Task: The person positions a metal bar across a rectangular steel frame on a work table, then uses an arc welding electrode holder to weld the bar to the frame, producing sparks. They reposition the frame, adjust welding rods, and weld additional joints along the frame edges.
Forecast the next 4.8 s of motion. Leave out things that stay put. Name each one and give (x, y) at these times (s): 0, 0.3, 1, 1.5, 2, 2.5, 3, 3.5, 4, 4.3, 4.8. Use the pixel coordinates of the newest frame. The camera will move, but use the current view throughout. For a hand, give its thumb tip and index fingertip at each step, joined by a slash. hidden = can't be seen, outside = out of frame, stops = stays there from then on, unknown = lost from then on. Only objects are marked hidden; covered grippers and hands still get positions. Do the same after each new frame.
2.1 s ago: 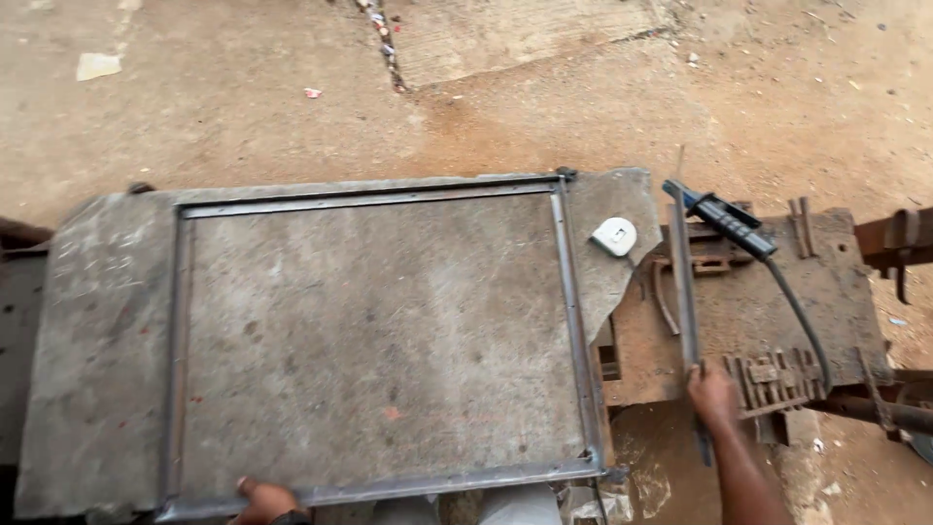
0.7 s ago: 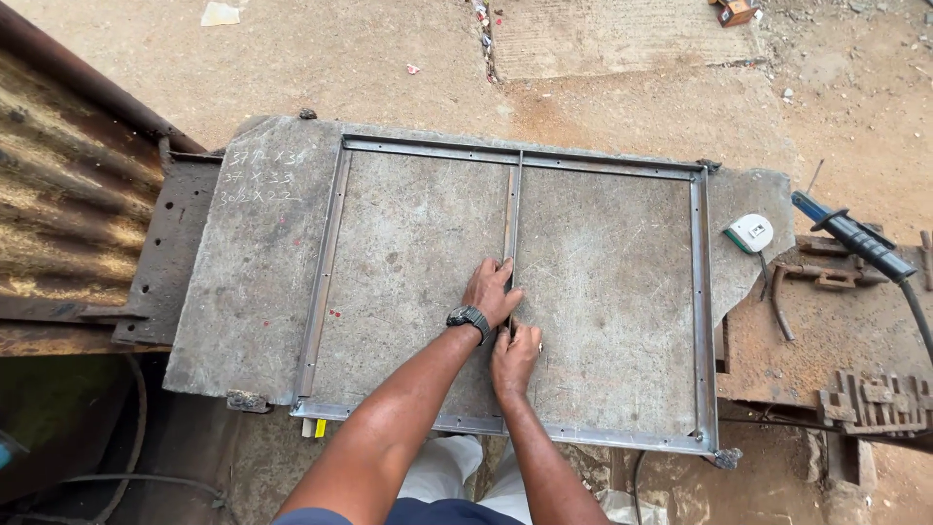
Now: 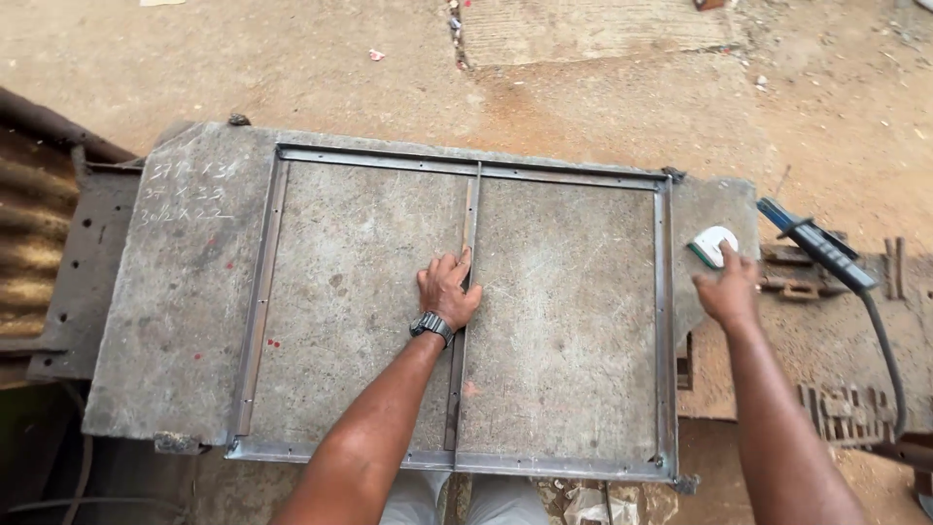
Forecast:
steel angle bar: (465, 309) (469, 308) (481, 286) (473, 306) (468, 302) (466, 289) (472, 300) stops
white tape measure: (714, 246) (714, 254) (583, 485) (592, 369) (600, 267) (607, 177) (572, 167) (574, 176) (576, 170) (596, 180) (578, 177)
right hand: (694, 275)/(726, 241) (709, 275)/(711, 241) (571, 495)/(589, 470) unknown

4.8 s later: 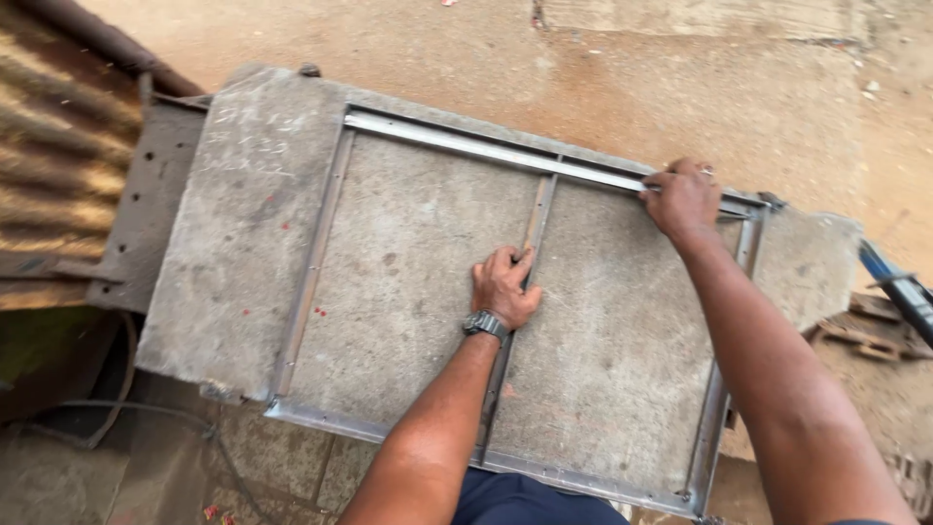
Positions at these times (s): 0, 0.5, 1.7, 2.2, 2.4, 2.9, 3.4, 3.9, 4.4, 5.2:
white tape measure: (668, 185) (665, 182) (662, 178) (668, 185) (670, 183) (696, 186) (683, 186) (678, 182) (677, 181) (521, 186)
right hand: (643, 194)/(649, 182) (634, 201)/(641, 186) (633, 197)/(640, 182) (640, 198)/(647, 185) (644, 197)/(649, 185) (657, 198)/(661, 185) (654, 200)/(660, 187) (648, 201)/(655, 189) (645, 199)/(652, 188) (547, 164)/(549, 173)

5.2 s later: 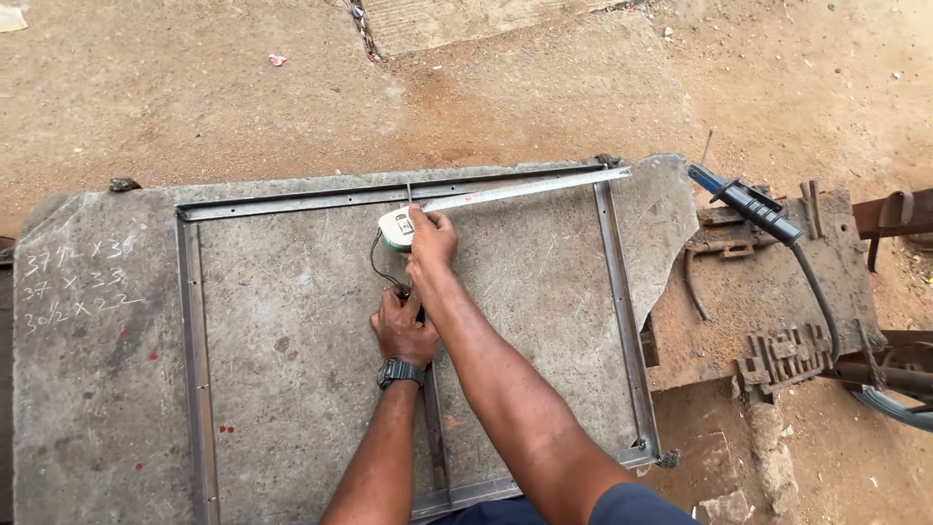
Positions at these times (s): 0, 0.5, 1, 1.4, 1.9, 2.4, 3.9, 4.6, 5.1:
steel angle bar: (426, 343) (428, 348) (438, 355) (433, 351) (434, 335) (440, 336) (404, 339) (399, 329) (411, 335)
white tape measure: (398, 229) (383, 208) (369, 211) (364, 208) (481, 238) (451, 191) (515, 341) (533, 332) (533, 332)
blue and black electrode holder: (746, 206) (746, 206) (746, 206) (746, 206) (746, 206) (746, 206) (746, 206) (743, 209) (739, 265)
left hand: (430, 313)/(420, 279) (444, 310)/(430, 297) (450, 308)/(425, 287) (455, 307)/(433, 289) (446, 315)/(431, 284) (449, 314)/(436, 282) (415, 313)/(400, 281) (412, 313)/(399, 277) (421, 312)/(408, 279)
right hand: (414, 203)/(420, 210) (403, 187)/(404, 193) (392, 191)/(389, 197) (388, 196)/(389, 201) (486, 233)/(491, 222) (464, 199)/(460, 196) (513, 330)/(519, 310) (769, 259)/(786, 226) unknown

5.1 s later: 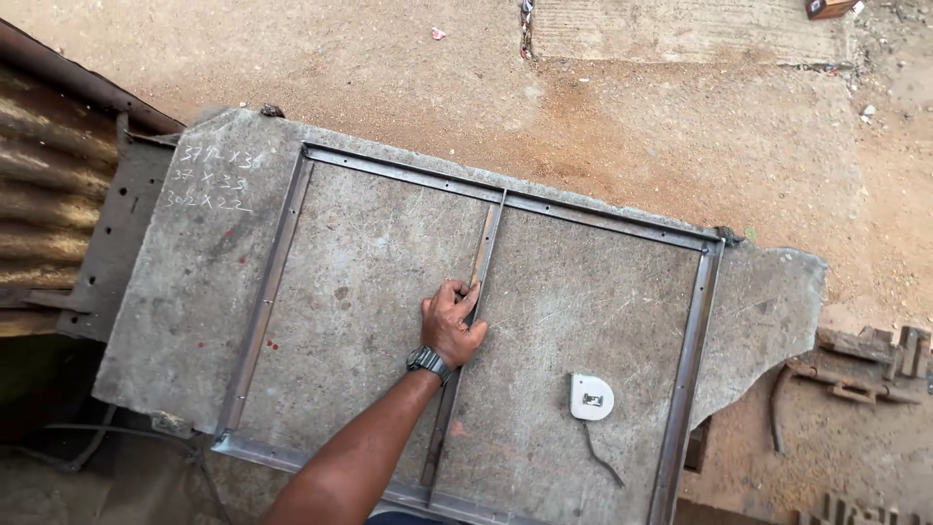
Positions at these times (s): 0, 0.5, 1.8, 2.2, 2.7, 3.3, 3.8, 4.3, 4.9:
steel angle bar: (465, 341) (475, 337) (480, 341) (481, 340) (477, 339) (476, 340) (474, 341) (478, 331) (470, 311)
blue and black electrode holder: (863, 406) outside (525, 255) (527, 253) (525, 253) (527, 255) (609, 348) outside outside
left hand: (482, 322)/(480, 284) (489, 322)/(484, 286) (491, 326)/(487, 287) (490, 324)/(489, 284) (488, 324)/(487, 284) (487, 326)/(483, 287) (485, 332)/(481, 294) (488, 350)/(483, 308) (453, 471)/(441, 466)

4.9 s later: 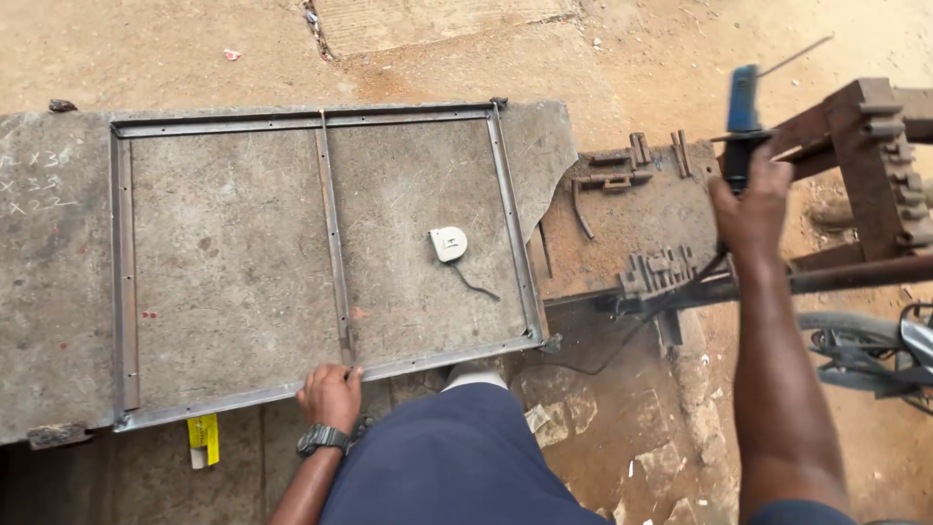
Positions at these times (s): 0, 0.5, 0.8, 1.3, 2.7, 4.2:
steel angle bar: (335, 244) (340, 261) (352, 251) (356, 245) (380, 231) (383, 236)
white tape measure: (448, 244) (448, 244) (448, 244) (454, 275) (546, 330) (557, 326)
blue and black electrode holder: (744, 139) (625, 145) (638, 151) stops
left hand: (359, 371)/(349, 374) (361, 397)/(356, 400) (370, 386)/(366, 389) (380, 376)/(375, 385) (176, 368)/(173, 368) (394, 291)/(383, 283)
right hand: (717, 182)/(768, 145) (612, 172)/(635, 147) (531, 222)/(540, 203) (443, 292)/(461, 262) (535, 338)/(538, 323) (542, 343)/(543, 332)

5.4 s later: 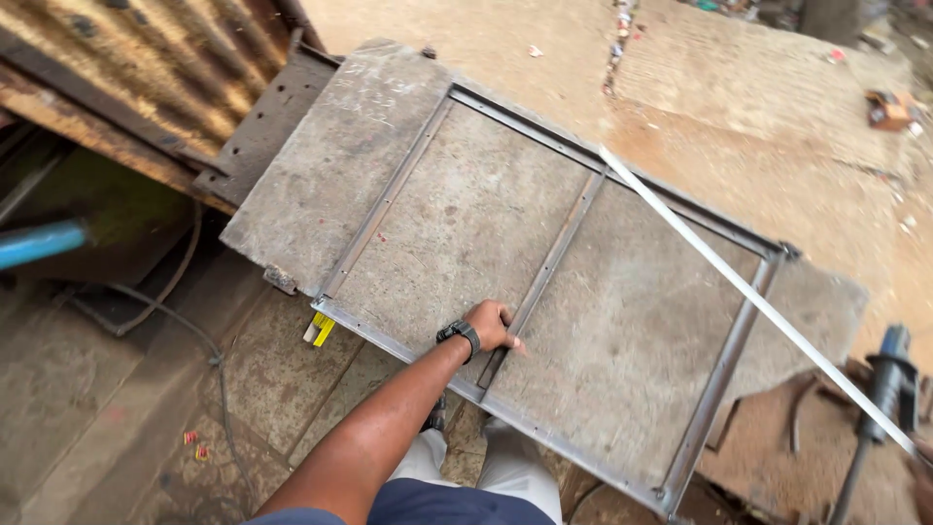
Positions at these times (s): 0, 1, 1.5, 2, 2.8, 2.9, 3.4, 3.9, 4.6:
steel angle bar: (544, 277) (544, 270) (538, 265) (532, 252) (524, 261) (538, 247) (560, 260) stops
white tape measure: hidden (744, 220) (716, 253) (652, 347) stops
blue and black electrode holder: (886, 382) (886, 382) (886, 382) (886, 382) (888, 440) (836, 494) (558, 510) (506, 451) (498, 448)
left hand: (521, 344)/(507, 322) (516, 343)/(504, 324) (511, 336)/(500, 319) (500, 324)/(493, 306) (504, 319)/(493, 299) (515, 313)/(502, 293) (540, 310)/(530, 295) stops
right hand: (877, 409)/(880, 402) (716, 235)/(716, 228) (688, 265)/(696, 244) (704, 329)/(725, 325) (844, 465)/(910, 476) (800, 514)/outside outside/(571, 515) (457, 484)/(529, 461) (453, 478)/(516, 451)

